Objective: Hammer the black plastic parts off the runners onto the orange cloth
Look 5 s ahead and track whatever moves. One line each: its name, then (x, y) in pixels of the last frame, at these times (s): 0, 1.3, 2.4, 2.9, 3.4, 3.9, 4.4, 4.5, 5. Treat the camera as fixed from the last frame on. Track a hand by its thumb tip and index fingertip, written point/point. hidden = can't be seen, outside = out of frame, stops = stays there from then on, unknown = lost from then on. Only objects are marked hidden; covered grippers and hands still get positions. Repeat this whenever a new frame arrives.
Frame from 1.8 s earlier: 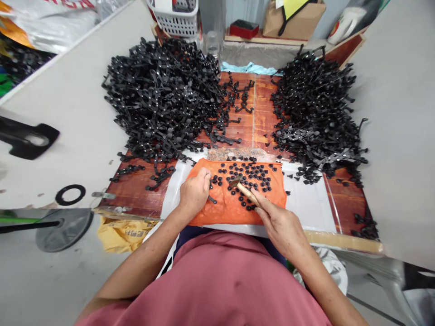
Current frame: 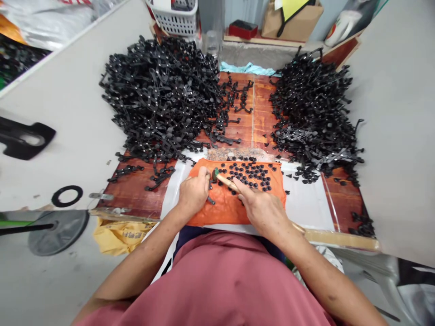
small hammer with green head and wooden handle: (232, 186) (243, 188) (260, 191) (247, 186) (241, 180) (238, 184) (237, 183) (237, 182) (256, 181)
small bunch of black plastic runners: (210, 190) (229, 213) (217, 180) (217, 180) (217, 181) (216, 180) (210, 182) (211, 183) (207, 182)
left hand: (206, 175)/(207, 176) (229, 217)/(229, 218) (213, 182)/(213, 181) (214, 182)/(214, 181) (215, 182)/(215, 182) (211, 181)/(215, 178) (200, 191)/(210, 196) (199, 192)/(207, 197) (210, 171)/(206, 181)
right hand: (245, 196)/(236, 178) (238, 213)/(239, 213) (261, 210)/(257, 197) (257, 199)/(248, 179) (249, 195)/(241, 175) (246, 194)/(239, 177) (245, 192)/(238, 176) (244, 192)/(237, 176) (265, 194)/(259, 175)

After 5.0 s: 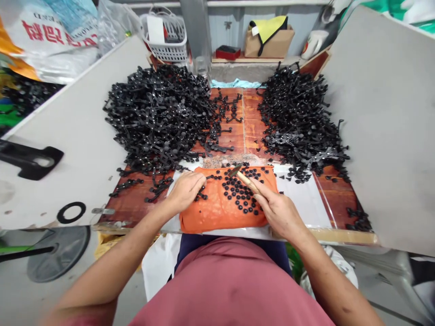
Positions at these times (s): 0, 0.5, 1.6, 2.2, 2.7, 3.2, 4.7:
small hammer with green head and wooden handle: (249, 184) (252, 187) (248, 188) (231, 181) (237, 175) (302, 151) (295, 170)
small bunch of black plastic runners: (203, 188) (210, 184) (210, 184) (209, 185) (205, 188) hidden (228, 198)
left hand: (205, 178)/(203, 188) (211, 176)/(207, 186) (210, 176)/(205, 187) (210, 178)/(206, 188) (209, 178)/(203, 186) (214, 162)/(215, 159) (236, 191)/(243, 195)
right hand: (259, 196)/(252, 178) (262, 199)/(255, 183) (257, 197)/(249, 180) (239, 190)/(231, 174) (247, 188)/(241, 174) (305, 164)/(303, 161) (272, 181)/(265, 176)

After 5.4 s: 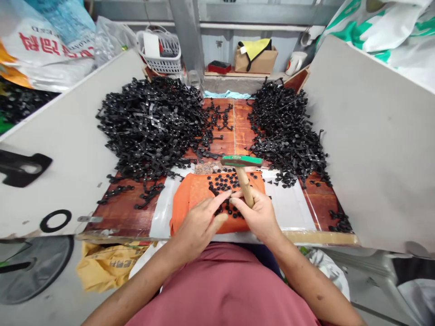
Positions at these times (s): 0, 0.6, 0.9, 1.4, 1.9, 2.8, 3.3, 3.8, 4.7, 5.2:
small hammer with green head and wooden handle: (245, 183) (271, 193) (269, 194) (250, 188) (226, 179) (239, 185) (232, 187) (238, 188) (223, 185) (230, 177)
small bunch of black plastic runners: (226, 205) (204, 176) (205, 177) (205, 178) (206, 177) (194, 189) (200, 189) (205, 191) stops
left hand: (222, 211)/(229, 194) (199, 177)/(199, 181) (201, 176)/(199, 181) (202, 178)/(199, 182) (203, 178)/(201, 181) (191, 181)/(188, 184) (198, 182)/(197, 191) (204, 183)/(202, 193) (205, 185)/(203, 191) (207, 190)/(200, 175)
right hand: (231, 199)/(231, 201) (266, 204)/(264, 197) (266, 206)/(263, 201) (256, 200)/(251, 186) (233, 187)/(225, 171) (249, 196)/(243, 179) (241, 195)/(234, 181) (245, 196)/(239, 182) (230, 191)/(224, 177) (221, 193)/(225, 196)

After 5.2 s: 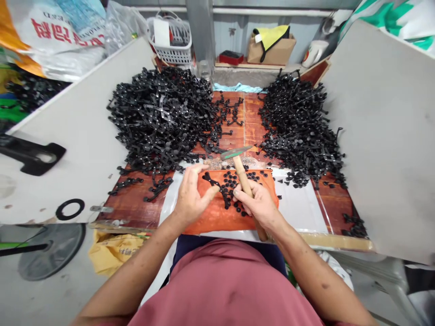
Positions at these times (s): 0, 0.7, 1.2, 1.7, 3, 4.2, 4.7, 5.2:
small hammer with green head and wooden handle: (242, 175) (262, 188) (273, 192) (262, 193) (252, 182) (302, 172) (319, 172) (252, 198)
left hand: (218, 187)/(211, 171) (212, 173)/(212, 174) (220, 172)/(220, 174) stops
right hand: (232, 191)/(236, 194) (256, 200)/(254, 191) (269, 204)/(266, 195) (267, 203)/(259, 195) (258, 191)/(252, 179) (303, 182)/(298, 183) (320, 181)/(320, 180) (252, 207)/(250, 206)

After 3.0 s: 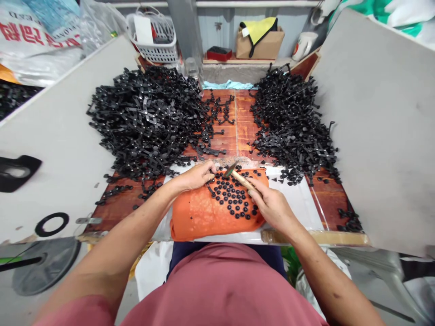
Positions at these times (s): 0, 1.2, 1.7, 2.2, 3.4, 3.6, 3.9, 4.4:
small hammer with green head and wooden handle: (245, 183) (296, 170) (313, 168) (244, 201) (275, 209) stops
small bunch of black plastic runners: hidden hidden hidden (232, 210) (206, 214) (211, 209) stops
right hand: (251, 192)/(245, 180) (297, 180)/(292, 181) (314, 177)/(314, 177) (244, 210)/(242, 210) (271, 220)/(267, 216) (276, 220)/(273, 214) stops

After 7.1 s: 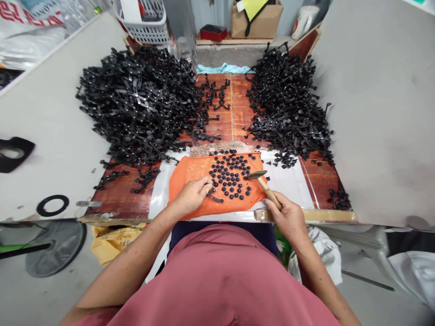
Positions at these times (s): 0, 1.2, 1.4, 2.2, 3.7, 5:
small hammer with green head and wooden handle: (268, 192) (253, 191) (242, 188) (231, 188) (217, 181) (209, 173)
small bunch of black plastic runners: (212, 194) (213, 195) (213, 194) (213, 194) (212, 213) (182, 204)
left hand: (211, 186)/(208, 192) (211, 187)/(210, 188) (211, 186)/(210, 188) (209, 185)/(210, 184) (211, 215)/(220, 214) (177, 203)/(181, 202)
right hand: (268, 201)/(264, 194) (258, 202)/(252, 190) (251, 200)/(244, 183) (246, 199)/(236, 182) (217, 198)/(220, 202) (216, 185)/(208, 177)

